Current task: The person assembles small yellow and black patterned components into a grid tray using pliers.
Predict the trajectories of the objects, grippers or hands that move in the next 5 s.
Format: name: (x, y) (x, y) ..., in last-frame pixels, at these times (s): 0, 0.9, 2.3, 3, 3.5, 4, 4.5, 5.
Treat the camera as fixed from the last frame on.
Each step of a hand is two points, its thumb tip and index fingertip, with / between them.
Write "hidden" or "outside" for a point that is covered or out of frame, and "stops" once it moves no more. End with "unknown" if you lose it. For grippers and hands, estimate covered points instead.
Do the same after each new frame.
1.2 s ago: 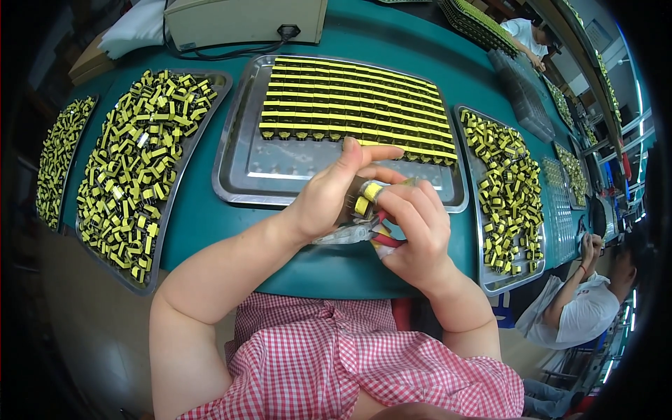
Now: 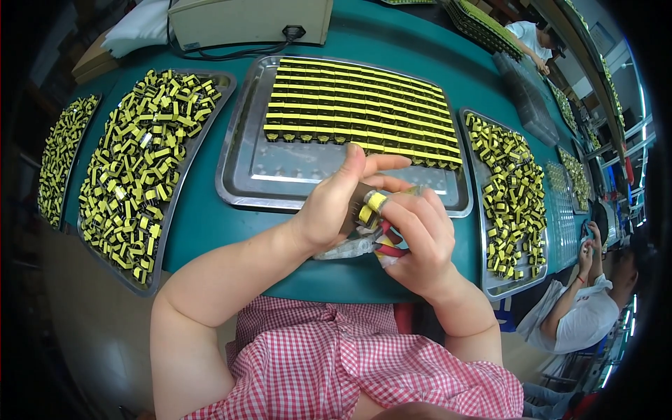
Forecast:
red-handled pliers: (384, 236) (383, 227) (453, 154) (447, 158) (444, 157) (489, 190) (499, 195) (442, 154)
small yellow and black component: (365, 215) (365, 209) (332, 144) (337, 144) hidden hidden hidden hidden
left hand: (350, 137)/(404, 163) (368, 148)/(396, 164) (329, 156)/(330, 133) (330, 152)/(334, 138) (334, 152)/(340, 142) (332, 147)/(334, 134) (350, 163)/(354, 149) (392, 190)/(386, 162)
right hand: (379, 233)/(384, 205) (381, 224)/(380, 199) (427, 164)/(423, 148) (418, 175)/(418, 152) (415, 176)/(416, 154) (481, 201)/(491, 186) (493, 201)/(502, 196) (415, 174)/(435, 141)

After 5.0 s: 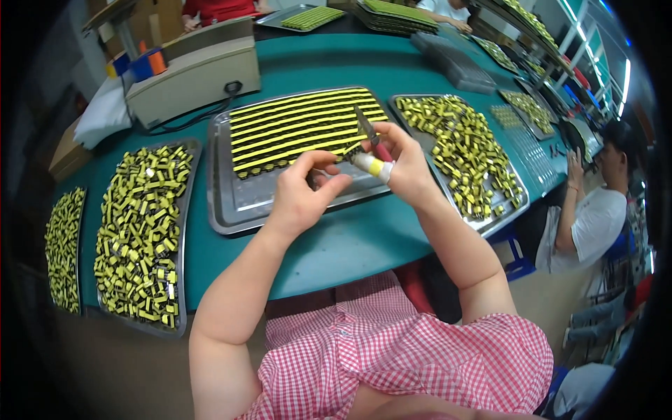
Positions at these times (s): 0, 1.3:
red-handled pliers: (373, 138) (351, 161)
small yellow and black component: (349, 151) (310, 152)
left hand: (345, 180)/(333, 162) (301, 152)/(313, 139)
right hand: (357, 161)/(364, 130) (352, 171)/(368, 158)

